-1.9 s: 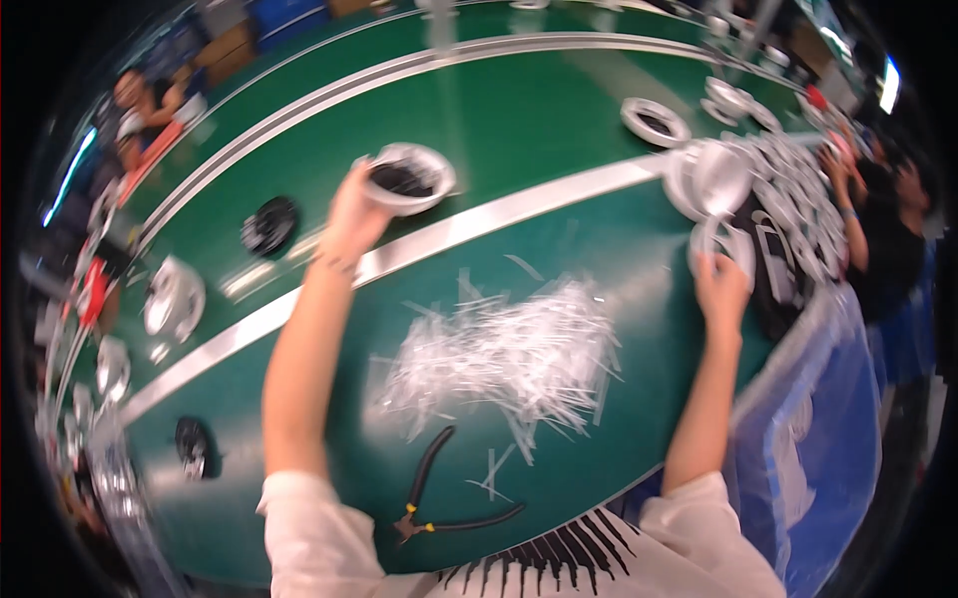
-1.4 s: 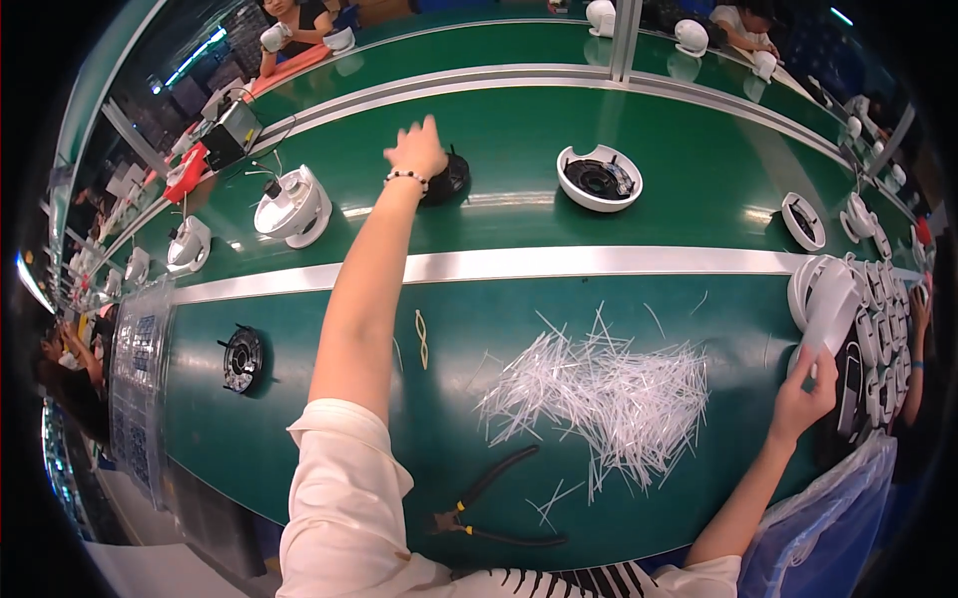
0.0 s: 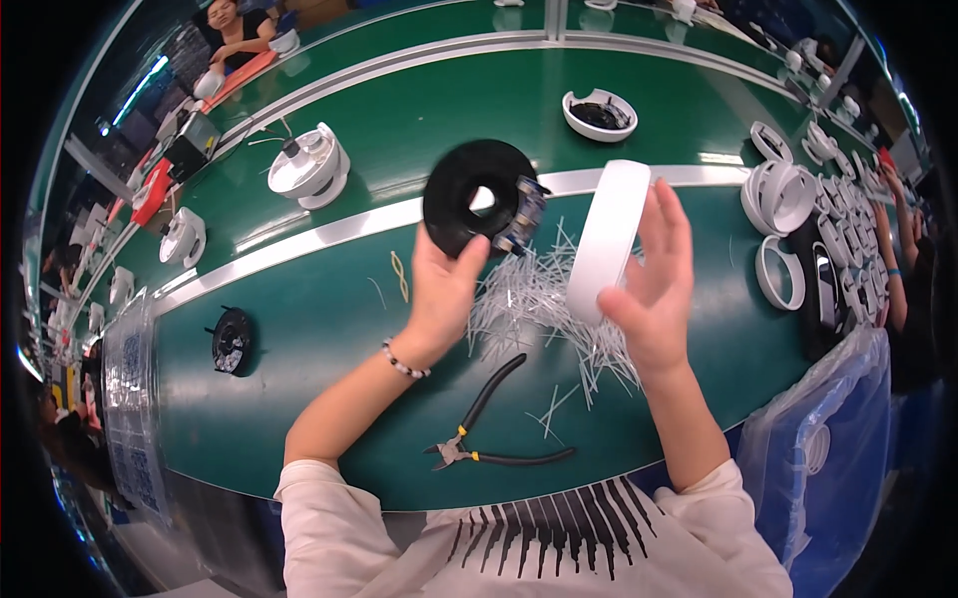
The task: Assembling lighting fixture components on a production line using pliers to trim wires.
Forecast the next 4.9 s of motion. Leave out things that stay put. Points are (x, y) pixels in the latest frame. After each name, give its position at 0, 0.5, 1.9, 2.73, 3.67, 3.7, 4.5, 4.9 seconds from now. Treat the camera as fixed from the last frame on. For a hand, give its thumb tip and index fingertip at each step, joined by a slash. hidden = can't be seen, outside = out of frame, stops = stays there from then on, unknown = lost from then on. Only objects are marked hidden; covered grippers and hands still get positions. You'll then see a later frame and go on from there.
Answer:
black disc with circuit board: (482, 197) (536, 289) (547, 268) (594, 113) stops
white plastic ring: (609, 239) (555, 283) (548, 267) (595, 112) stops
cutting pliers with black and yellow handles: (472, 444) (472, 444) (472, 444) (484, 443) (598, 204) (600, 205) (607, 218) (605, 229)
white fixture body with wires: (308, 164) (308, 164) (308, 164) (420, 130) (497, 193) (502, 196) (485, 172) (424, 114)
left hand: (489, 240)/(463, 189) (474, 218)/(550, 240) (495, 236)/(551, 232) (452, 112)/(461, 134) (462, 229)/(467, 152) (468, 233)/(472, 155) (462, 215)/(452, 132) (418, 124)/(418, 113)
right hand: (583, 312)/(648, 185) (526, 347)/(602, 205) (493, 337)/(573, 222) (555, 453)/(494, 400) (613, 238)/(634, 199) (613, 239)/(635, 201) (626, 246)/(640, 214) (624, 258)/(637, 211)

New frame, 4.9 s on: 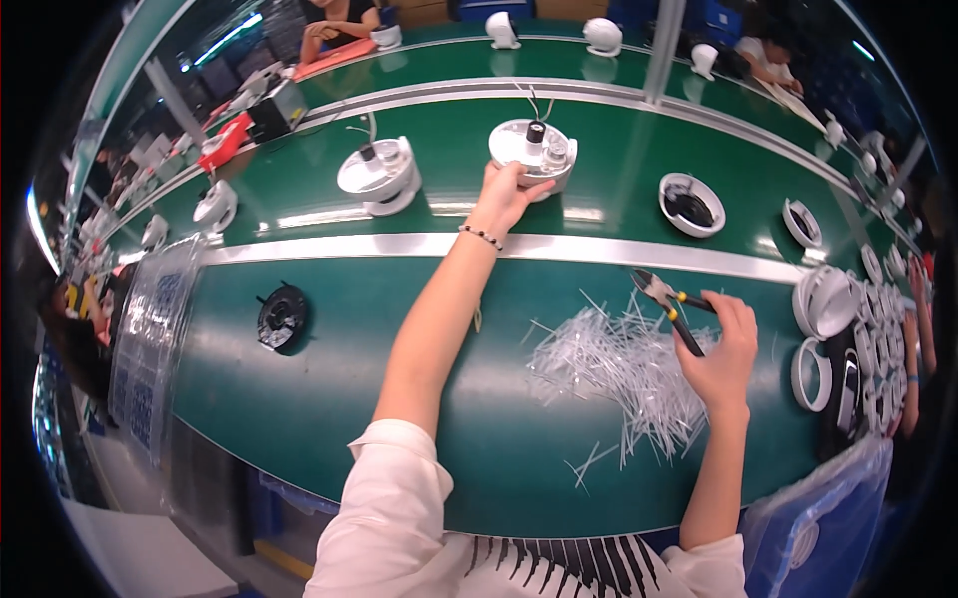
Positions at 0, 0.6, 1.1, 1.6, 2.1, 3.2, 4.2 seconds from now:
cutting pliers with black and yellow handles: (677, 305) (688, 300) (720, 281) (715, 283) (711, 289) (497, 474) (485, 471)
white fixture body with wires: (533, 154) (696, 188) stops
white fixture body with wires: (379, 175) (447, 151) (676, 245) (681, 263) (674, 265) (546, 169) (546, 169)
white plastic ring: (811, 374) (811, 374) (811, 374) (811, 374) (811, 374) (811, 374) (818, 348)
left hand: (524, 161)/(524, 149) (436, 176)/(434, 155) (604, 264)/(618, 201) (621, 284)/(634, 216) (629, 288)/(637, 221) (479, 172)/(485, 190) (295, 298)/(289, 280)
right hand: (687, 334)/(708, 296) (685, 326)/(711, 292) (716, 311)/(752, 282) (715, 315)/(749, 288) (712, 319)/(740, 296) (530, 493)/(525, 444) (813, 369)/(817, 369)

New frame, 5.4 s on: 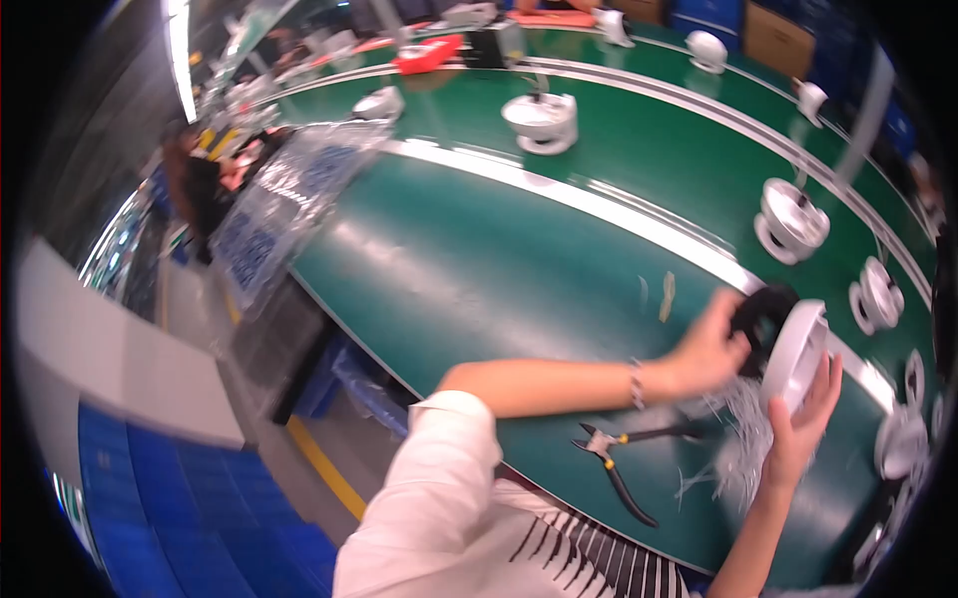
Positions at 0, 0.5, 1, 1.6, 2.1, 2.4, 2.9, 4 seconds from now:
cutting pliers with black and yellow handles: (618, 453) (618, 453) (618, 453) (618, 453) (618, 453) (618, 453) (618, 453) (789, 439)
black disc with circuit board: (763, 329) (727, 381) (724, 382) (717, 368) (724, 348) (741, 366) (732, 213) (766, 225)
white plastic ring: (795, 359) (746, 379) (728, 387) (719, 373) (731, 347) (744, 367) (731, 215) (768, 224)
white fixture body with wires: (540, 121) (540, 121) (540, 121) (540, 121) (540, 121) (540, 121) (540, 121) (757, 136)
left hand: (736, 341)/(747, 304) (745, 298)/(769, 339) (754, 321)/(784, 356) (772, 347)/(791, 348) (768, 317)/(779, 334) (789, 322)/(796, 343) (729, 194)/(734, 198) (748, 164)/(720, 109)
right hand: (770, 401)/(836, 356) (727, 433)/(811, 345) (728, 451)/(815, 367) (717, 430)/(815, 370) (766, 416)/(802, 384) (798, 419)/(808, 405) (656, 518)/(684, 446) (772, 434)/(786, 413)

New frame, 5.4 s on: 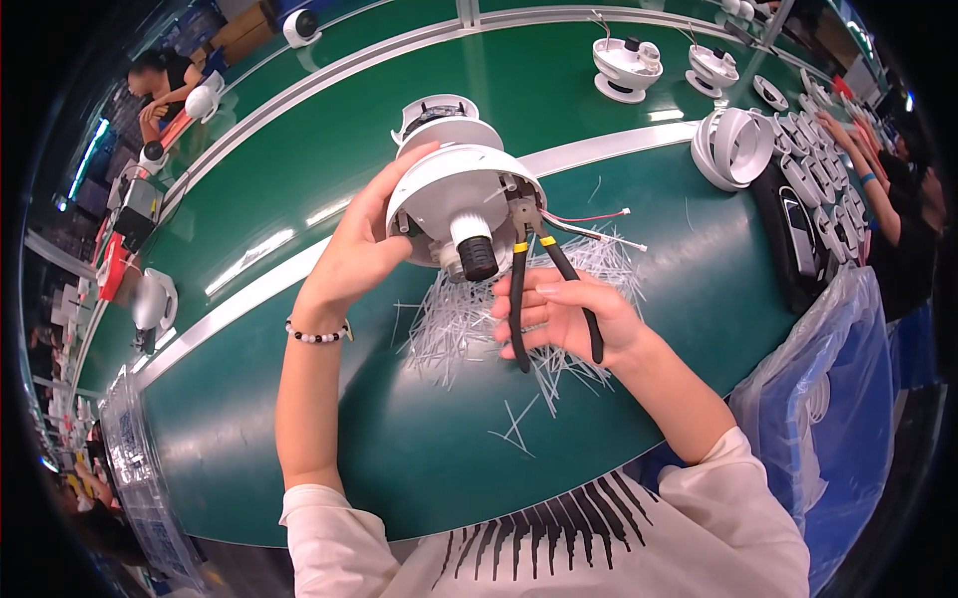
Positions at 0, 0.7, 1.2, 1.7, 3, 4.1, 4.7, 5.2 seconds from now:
cutting pliers with black and yellow handles: (534, 247) (520, 282) (445, 454) (436, 435) stops
white fixture body with wires: (464, 205) (309, 150) (297, 180) (566, 61) stops
left hand: (403, 250)/(442, 151) (308, 179)/(309, 164) (253, 182)/(248, 187) (392, 285)/(418, 228) (584, 354)/(602, 299) (588, 356)/(601, 310) (583, 358)/(603, 303) (575, 373)/(580, 332)
right hand: (545, 285)/(502, 288) (528, 329)/(490, 329) (477, 456)/(447, 415) (491, 407)/(461, 387) (647, 299)/(579, 359) (623, 335)/(544, 332) (606, 352)/(541, 337) (599, 348)/(534, 335)

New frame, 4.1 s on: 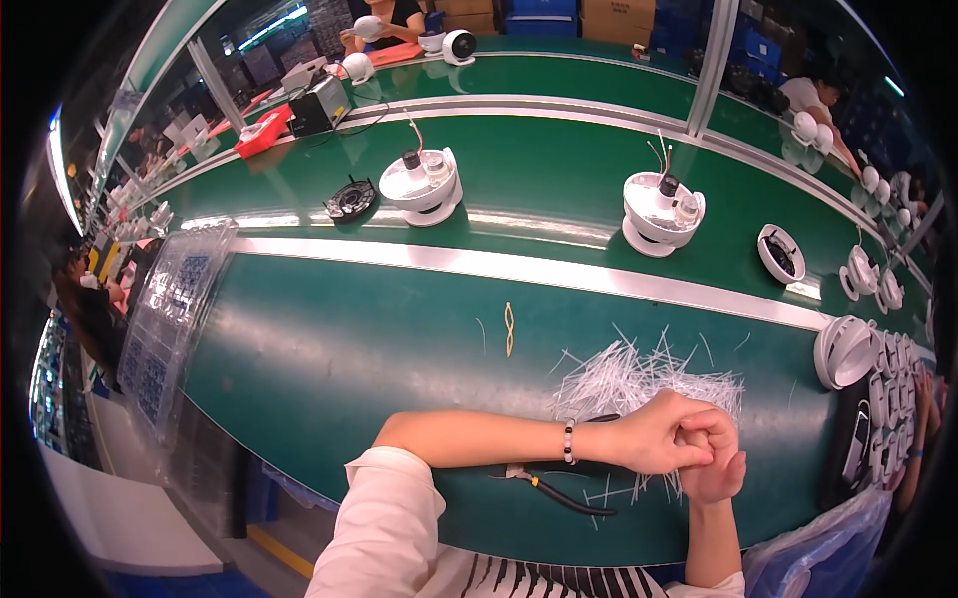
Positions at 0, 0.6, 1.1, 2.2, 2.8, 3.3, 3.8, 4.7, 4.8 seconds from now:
cutting pliers with black and yellow handles: (537, 477) (537, 477) (537, 477) (537, 477) (537, 477) (537, 477) (547, 477) (564, 475) (606, 420)
left hand: (700, 463)/(723, 435) (689, 464)/(721, 430) (681, 473)/(697, 444) (678, 486)/(696, 390) (674, 507)/(726, 442) (690, 521)/(751, 491) (642, 488)/(677, 465) (586, 369)/(583, 285) (565, 251)/(588, 216)
right hand: (749, 454)/(688, 432) (732, 461)/(683, 434) (726, 458)/(683, 430) (689, 459)/(643, 406) (710, 422)/(647, 439) (741, 416)/(686, 454) (569, 543)/(550, 464) (596, 471)/(587, 448) (645, 410)/(641, 393)

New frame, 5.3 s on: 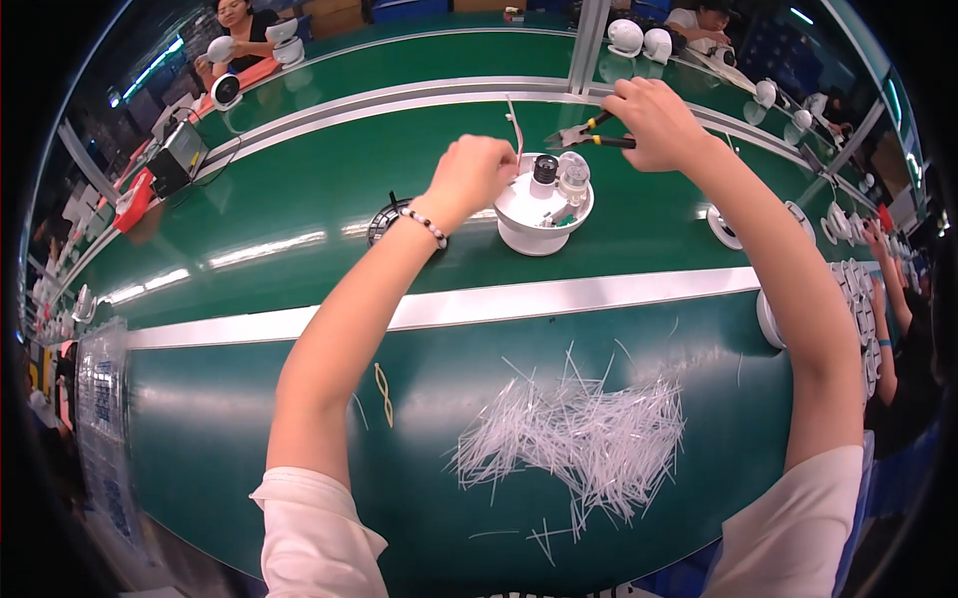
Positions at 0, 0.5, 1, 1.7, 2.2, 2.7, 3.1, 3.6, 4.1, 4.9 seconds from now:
cutting pliers with black and yellow handles: (596, 132) (578, 151) (691, 108) (502, 558) stops
black disc with circuit board: (395, 224) (395, 224) (395, 224) (522, 276) (496, 329) (498, 321) (498, 320) (488, 306) (531, 337) (609, 438)
white plastic ring: hidden hidden hidden (830, 321) (830, 321) (810, 294) (823, 292) (776, 443) (764, 438) (625, 415)
left hand: (507, 169)/(506, 162) (541, 156)/(538, 152) (564, 242)/(581, 213) (489, 276)/(488, 246) (461, 351)/(457, 306) (455, 345)/(453, 292) (455, 346)/(448, 288) (456, 341)/(415, 267) (502, 374)/(481, 299) (588, 487)/(589, 365)
right hand: (631, 138)/(617, 110) (617, 152)/(595, 130) (704, 130)/(704, 108) (523, 570)/(532, 538) (715, 396)/(738, 375) (793, 289)/(798, 286) (817, 291)/(823, 292) (750, 431)/(759, 433) (739, 452)/(793, 398) (579, 472)/(676, 349)

